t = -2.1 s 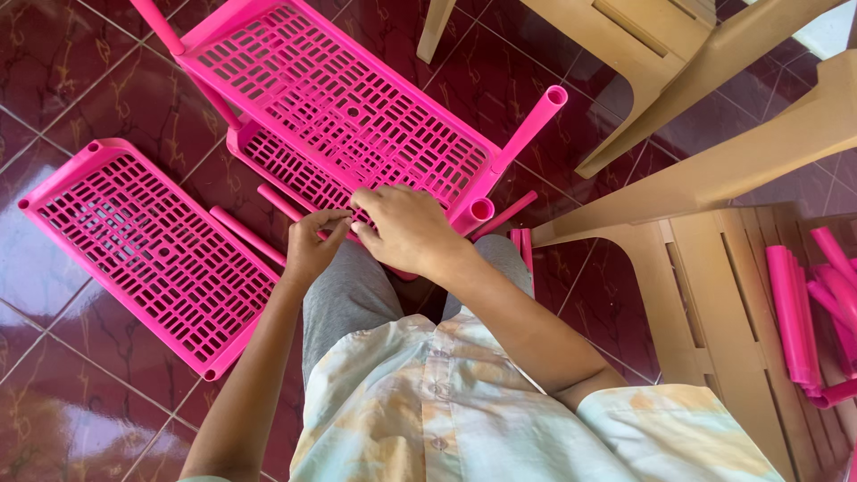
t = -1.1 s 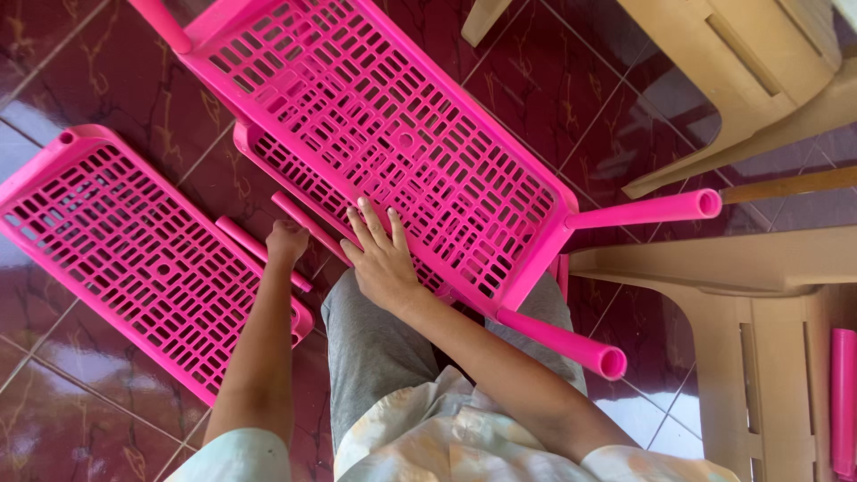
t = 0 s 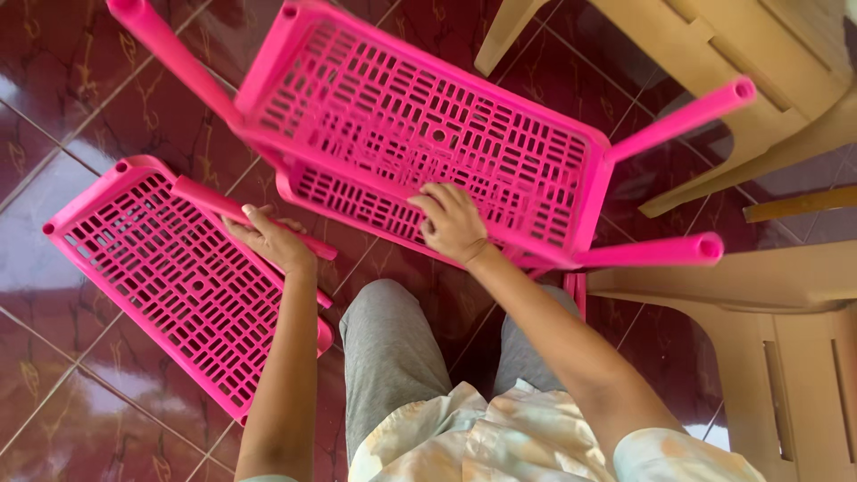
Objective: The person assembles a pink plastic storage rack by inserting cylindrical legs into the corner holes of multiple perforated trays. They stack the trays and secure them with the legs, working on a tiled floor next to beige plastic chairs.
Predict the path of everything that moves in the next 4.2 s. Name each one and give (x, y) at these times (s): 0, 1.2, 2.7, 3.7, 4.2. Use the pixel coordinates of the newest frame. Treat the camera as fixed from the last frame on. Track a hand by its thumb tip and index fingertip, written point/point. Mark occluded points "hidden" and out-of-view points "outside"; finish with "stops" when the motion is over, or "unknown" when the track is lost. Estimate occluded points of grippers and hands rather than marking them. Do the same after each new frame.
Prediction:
pink rack frame with trays and legs: (435, 145) (527, 201) (549, 231) stops
pink tube leg: (252, 218) (374, 355) (456, 230) (455, 229) (426, 255)
left hand: (246, 210)/(223, 208) (390, 298)/(394, 313) (360, 227)/(360, 215) (362, 244)/(362, 227) (368, 247)/(364, 225)
right hand: (427, 219)/(415, 200) (568, 260)/(560, 248) (410, 224)/(409, 206) (402, 226)/(405, 210) (381, 252)/(383, 229)

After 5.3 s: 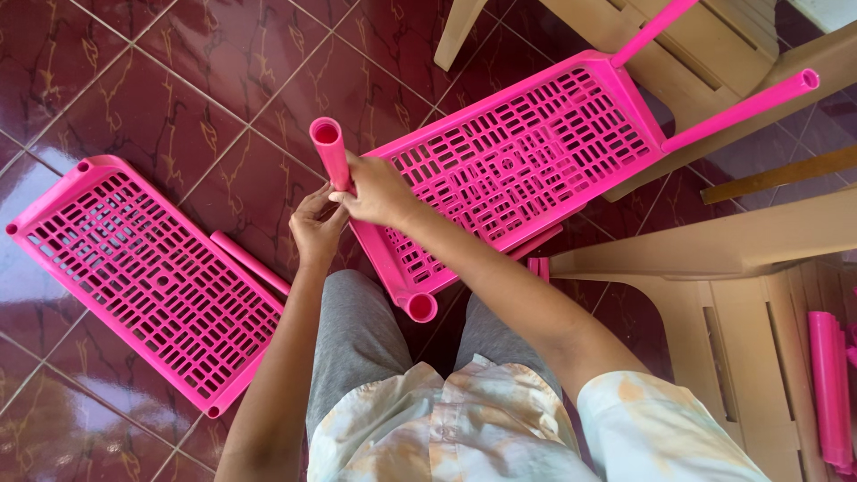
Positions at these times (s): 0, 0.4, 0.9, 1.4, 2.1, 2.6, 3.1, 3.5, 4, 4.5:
pink rack frame with trays and legs: (506, 166) (509, 161) (511, 165) (511, 158) (516, 166) (517, 163) (541, 187) (566, 204) (530, 198) (546, 239)
pink tube leg: (336, 163) (339, 157) (341, 161) (353, 149) stops
pink tube leg: (252, 264) (252, 264) (252, 264) (252, 264) (244, 246) (321, 266) (388, 330) (368, 299) (345, 294) (353, 247)
left hand: (350, 202)/(340, 186) (354, 200)/(344, 189) (352, 203)/(339, 194) (298, 261)/(273, 248) (303, 261)/(287, 252) (350, 251)/(333, 230) (367, 259)/(371, 239) (366, 220)/(351, 203) (322, 206)/(324, 207) (341, 210)/(335, 200)
right hand: (338, 198)/(341, 172) (305, 171)/(332, 183) (314, 151)/(329, 180) (370, 214)/(365, 184) (382, 220)/(376, 211) (434, 224)/(428, 216) (379, 257)/(378, 221) (505, 227)/(525, 203) (518, 203)/(514, 206) (465, 228)/(450, 216)

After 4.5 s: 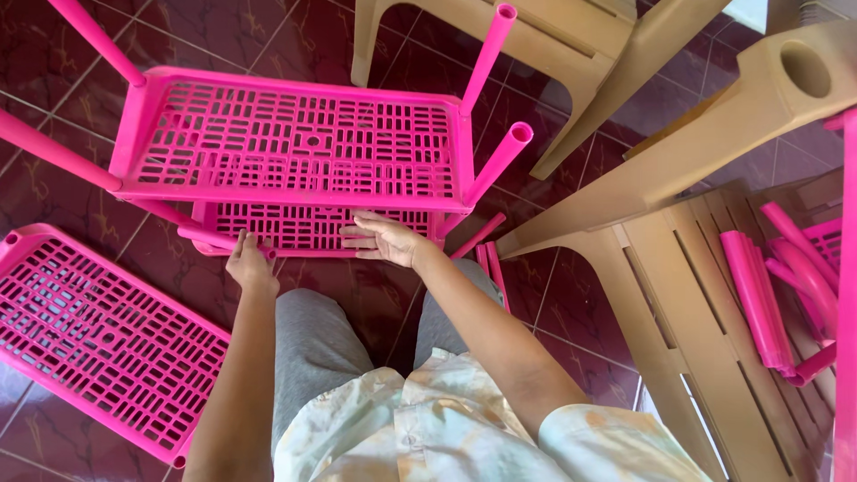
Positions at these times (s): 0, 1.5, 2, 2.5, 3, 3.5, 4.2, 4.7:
pink perforated tray: (104, 339) (104, 339) (124, 362) (101, 346) (99, 333) (120, 317) (165, 268) (229, 99)
pink tube leg: (225, 242) (269, 273) stops
left hand: (250, 234)/(247, 227) (300, 339)/(232, 332) (272, 355)/(240, 359) (257, 341)/(227, 350) (230, 302)/(205, 314) (130, 346)/(62, 372) (135, 379)/(109, 335) (212, 237)/(172, 193)
right hand: (358, 217)/(350, 213) (318, 277)/(310, 274) (326, 273)/(317, 271) (320, 278)/(313, 276) (267, 363)/(244, 328) (309, 278)/(282, 259) (397, 145)/(357, 152) (540, 150)/(524, 115)

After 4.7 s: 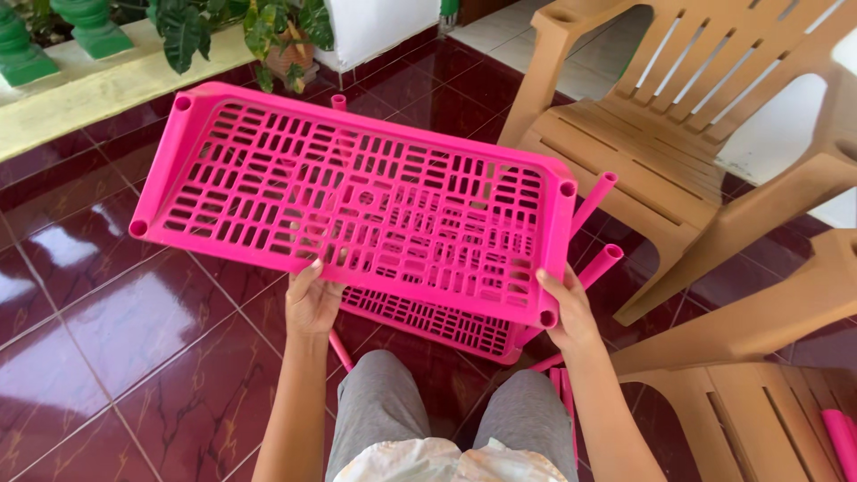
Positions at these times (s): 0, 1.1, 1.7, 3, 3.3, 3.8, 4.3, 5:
pink rack frame with trays and legs: (449, 295) (449, 295) (449, 295) (449, 295) (449, 295) (439, 268) (407, 264) (399, 275)
pink perforated tray: (363, 198) (515, 128) (500, 149) (496, 159) (495, 158) (483, 168) (474, 171) (453, 178)
left hand: (320, 264)/(311, 235) (519, 189)/(509, 173) (503, 203)/(493, 194) (498, 205)/(485, 192) (499, 208)/(485, 197) (473, 216)/(469, 220) (518, 279)/(521, 288) (497, 325)/(502, 309)
right hand: (542, 274)/(538, 253) (654, 238)/(667, 215) (613, 275)/(621, 258) (606, 282)/(613, 269) (597, 288)/(604, 275) (573, 309)/(580, 300) (524, 325)/(533, 314) (566, 254)/(589, 227)

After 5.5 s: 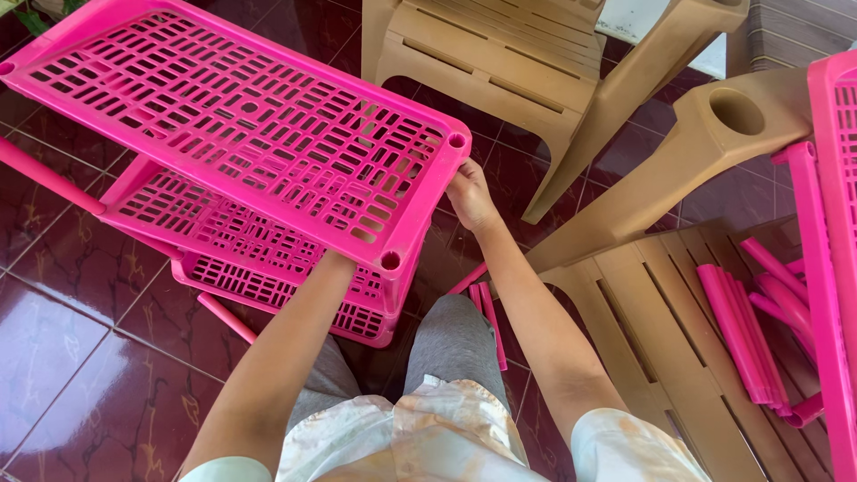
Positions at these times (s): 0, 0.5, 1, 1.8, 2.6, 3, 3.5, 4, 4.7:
pink rack frame with trays and legs: (261, 238) (261, 238) (261, 238) (261, 238) (261, 238) (256, 228) (258, 227) (286, 219) (286, 219)
pink perforated tray: (248, 110) (252, 106) (250, 108) (244, 110) (243, 105) (244, 101) (235, 107) (236, 105) (298, 119)
left hand: (404, 193)/(403, 173) (408, 182)/(409, 163) (408, 184)/(409, 167) (366, 229)/(370, 218) (374, 164)/(374, 176) (442, 125)/(438, 105) (463, 119)/(443, 130) (462, 111)/(443, 112) (239, 147)/(193, 102)
right hand: (441, 168)/(436, 163) (444, 162)/(439, 147) (461, 156)/(447, 159) (456, 158)/(450, 144) (452, 160)/(449, 138) (451, 157)/(447, 139) (448, 165)/(443, 153) (474, 159)/(445, 145) (506, 99)/(478, 100)

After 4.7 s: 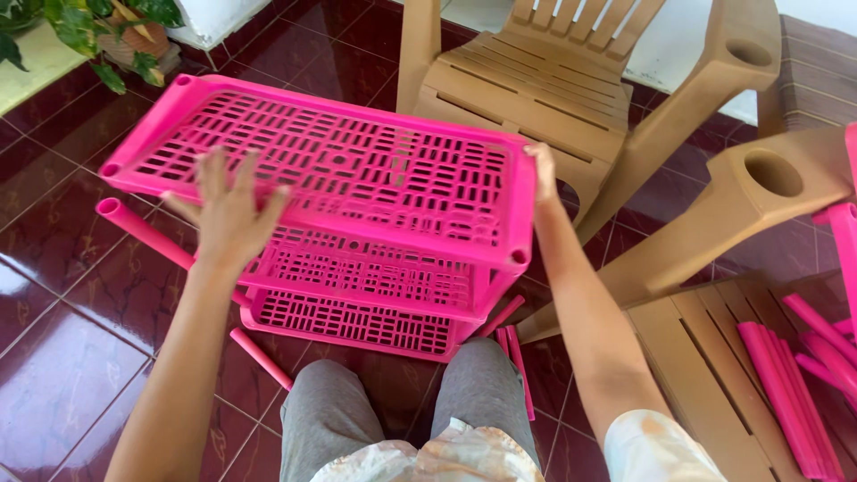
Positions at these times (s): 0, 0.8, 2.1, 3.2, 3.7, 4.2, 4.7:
pink perforated tray: (337, 161) (331, 145) (331, 144) (323, 153) (301, 151) stops
left hand: (287, 187)/(250, 148) (137, 184)/(84, 171) (260, 182)/(267, 183) (259, 194)/(260, 200) (141, 213)/(82, 194) (117, 201)/(95, 166) (119, 191)/(100, 169)
right hand: (529, 144)/(502, 144) (529, 122)/(505, 125) (511, 146)/(520, 128) (490, 131)/(506, 100) (230, 246)/(201, 188) (152, 204)/(118, 171) (144, 187)/(119, 168)

